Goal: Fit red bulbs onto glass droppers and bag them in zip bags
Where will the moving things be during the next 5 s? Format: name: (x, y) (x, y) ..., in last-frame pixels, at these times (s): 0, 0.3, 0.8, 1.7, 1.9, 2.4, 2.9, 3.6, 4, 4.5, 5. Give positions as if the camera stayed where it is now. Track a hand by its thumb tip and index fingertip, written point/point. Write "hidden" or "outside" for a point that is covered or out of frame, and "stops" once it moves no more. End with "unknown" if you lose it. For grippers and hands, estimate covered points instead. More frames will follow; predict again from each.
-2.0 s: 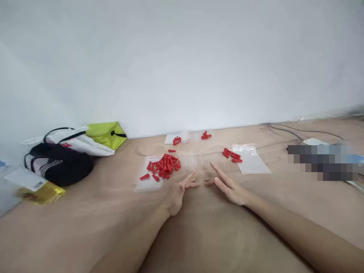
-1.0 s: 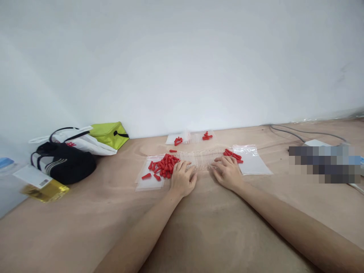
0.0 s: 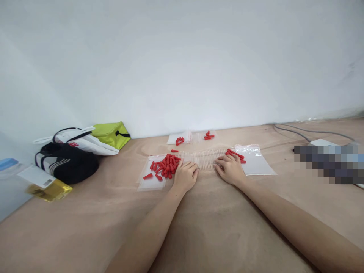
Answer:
red rubber bulb: hidden hidden hidden (229, 146) (217, 161) (209, 181) (209, 183) (208, 187) (211, 182) (214, 183) (215, 185)
glass dropper tube: hidden hidden hidden (199, 172) (199, 181) (200, 182) (201, 184) stops
left hand: (197, 170)/(200, 167) (197, 169)/(198, 168) (198, 157)/(194, 158) (198, 176)/(199, 178) (195, 185)/(198, 186) (198, 186)/(199, 186) (198, 185)/(200, 186) (200, 188)/(203, 191) (200, 184)/(202, 184) (198, 185)/(197, 189) (199, 186)/(198, 190)
right hand: (216, 165)/(215, 165) (225, 154)/(226, 153) (231, 151)/(232, 152) (231, 150)/(228, 145) (223, 165)/(216, 160) (211, 184)/(207, 182) (209, 185)/(206, 185) (207, 191)/(206, 190) (208, 185)/(207, 186) (210, 187)/(210, 187) (209, 188)/(209, 189)

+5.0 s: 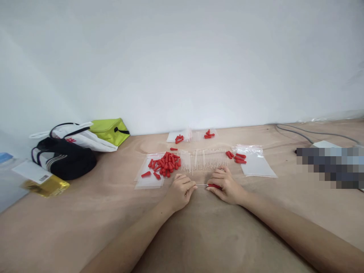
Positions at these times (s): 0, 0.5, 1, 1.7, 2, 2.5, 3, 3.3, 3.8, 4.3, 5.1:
red rubber bulb: (213, 185) (214, 173) (234, 141) (237, 152) stops
glass dropper tube: (200, 185) (202, 178) (235, 159) (247, 163) (247, 164) hidden hidden hidden (248, 165) stops
red rubber bulb: hidden hidden hidden hidden hidden hidden (244, 156) (242, 155) (212, 181) (209, 183) (209, 183)
left hand: (197, 186)/(196, 190) (196, 180)/(197, 185) (198, 188)/(201, 187) (198, 187)/(201, 187) (198, 187)/(200, 186) (196, 159)/(193, 158) (195, 158)/(193, 159) (188, 182)/(186, 184) (197, 187)/(196, 185) (199, 186)/(195, 188) (198, 185)/(199, 188)
right hand: (208, 188)/(208, 189) (208, 177)/(208, 172) (230, 148)/(230, 142) (238, 154)/(241, 153) (241, 153)/(242, 154) (238, 154)/(241, 157) (243, 158)/(244, 160) (238, 155)/(241, 157) (213, 187)/(209, 178) (209, 185)/(205, 187) (208, 185)/(204, 186)

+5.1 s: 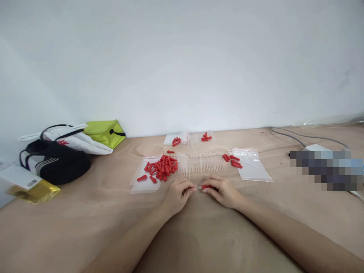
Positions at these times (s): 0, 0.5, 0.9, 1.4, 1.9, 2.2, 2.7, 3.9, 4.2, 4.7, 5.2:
red rubber bulb: (205, 187) (205, 191) (207, 190) (209, 188) (209, 188) (210, 190) (210, 174) (239, 156) (238, 157) hidden hidden
glass dropper tube: (198, 187) (199, 191) (200, 190) (199, 188) (199, 188) (198, 189) (200, 182) (248, 169) (248, 169) hidden hidden
left hand: (195, 189)/(196, 191) (197, 191)/(196, 196) (198, 190)/(196, 196) (198, 190)/(198, 189) (195, 188)/(196, 192) (196, 189)/(196, 192) (200, 190)/(199, 186) (197, 189)/(200, 187) (196, 189)/(199, 187) (196, 190)/(198, 187) (186, 164)/(183, 165)
right hand: (205, 189)/(201, 189) (205, 193)/(202, 195) (204, 193)/(203, 193) (205, 191)/(206, 191) (204, 192)/(205, 192) (203, 192)/(204, 192) (206, 179)/(205, 171) (240, 160)/(242, 148) (239, 159)/(244, 147) (232, 160)/(235, 162) (234, 159)/(234, 163)

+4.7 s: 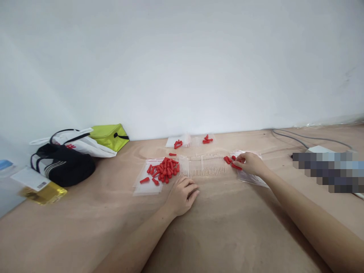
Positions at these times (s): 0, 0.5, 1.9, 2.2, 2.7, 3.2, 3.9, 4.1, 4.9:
red rubber bulb: (239, 163) (238, 159) (209, 181) (208, 186) (208, 187) (208, 189) (212, 188) (211, 190) (244, 144)
glass dropper tube: hidden (190, 172) (198, 184) (199, 185) (201, 187) (202, 190) (200, 188) (200, 189) (235, 158)
left hand: (198, 192)/(201, 189) (188, 167)/(185, 167) (194, 186)/(196, 187) (195, 187)/(197, 188) (195, 188)/(200, 188) (197, 188)/(201, 191) (196, 188)/(196, 193) (196, 189)/(197, 194) (197, 191)/(199, 179)
right hand: (234, 162)/(237, 164) (236, 161)/(236, 165) (208, 185)/(212, 184) (207, 187)/(205, 189) (206, 189)/(201, 190) (206, 193)/(204, 193) (207, 191)/(207, 191) (207, 193)/(207, 193) (239, 147)/(246, 136)

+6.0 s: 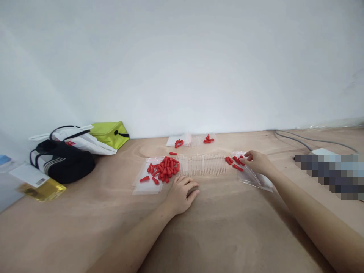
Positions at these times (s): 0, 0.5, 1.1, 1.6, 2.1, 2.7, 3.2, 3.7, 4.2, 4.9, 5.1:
red rubber bulb: (238, 168) (237, 163) (214, 173) (216, 175) (211, 179) (210, 183) (209, 186) (211, 189) (210, 186) (228, 147) (234, 154)
glass dropper tube: hidden hidden hidden (197, 168) (200, 180) (201, 182) (201, 185) (202, 189) (202, 187) (230, 165) (240, 170)
left hand: (197, 191)/(200, 188) (185, 177)/(184, 178) (189, 162)/(185, 163) (195, 167)/(194, 167) (193, 182)/(197, 182) (194, 184)/(198, 184) (195, 185)/(200, 186) (196, 188)/(202, 189) (198, 187)/(202, 186) stops
right hand: (241, 158)/(244, 157) (233, 163)/(236, 165) (214, 177)/(209, 172) (214, 178)/(212, 175) (211, 181)/(205, 181) (207, 186)/(201, 183) (207, 188)/(204, 189) (205, 193)/(205, 192) (205, 190)/(205, 190) (227, 155)/(226, 153) (236, 159)/(239, 155)

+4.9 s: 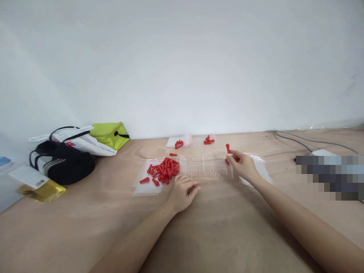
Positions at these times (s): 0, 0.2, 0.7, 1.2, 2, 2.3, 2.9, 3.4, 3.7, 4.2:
red rubber bulb: (228, 148) (234, 155) (231, 159) stops
glass dropper tube: (231, 166) (240, 171) hidden hidden (242, 175) stops
red rubber bulb: hidden hidden hidden (227, 158) (210, 188) (213, 182) (209, 186) (208, 188) (208, 191) (211, 191)
glass dropper tube: hidden hidden hidden hidden (204, 163) (200, 178) (199, 186) (201, 188) stops
left hand: (200, 188)/(201, 186) (199, 187)/(201, 187) (198, 188)/(199, 189) (194, 169)/(193, 168) (204, 162)/(201, 163) (195, 179)/(195, 181) (193, 186)/(197, 188) (194, 188)/(198, 192) (195, 190)/(198, 194) (198, 191)/(199, 196)
right hand: (228, 157)/(226, 154) (237, 160)/(240, 156) (232, 161)/(233, 163) (230, 162)/(230, 164) (212, 190)/(208, 191) (214, 185)/(211, 185) (210, 188)/(203, 185) (209, 190)/(205, 190) (208, 193)/(206, 194) (207, 194)/(206, 194)

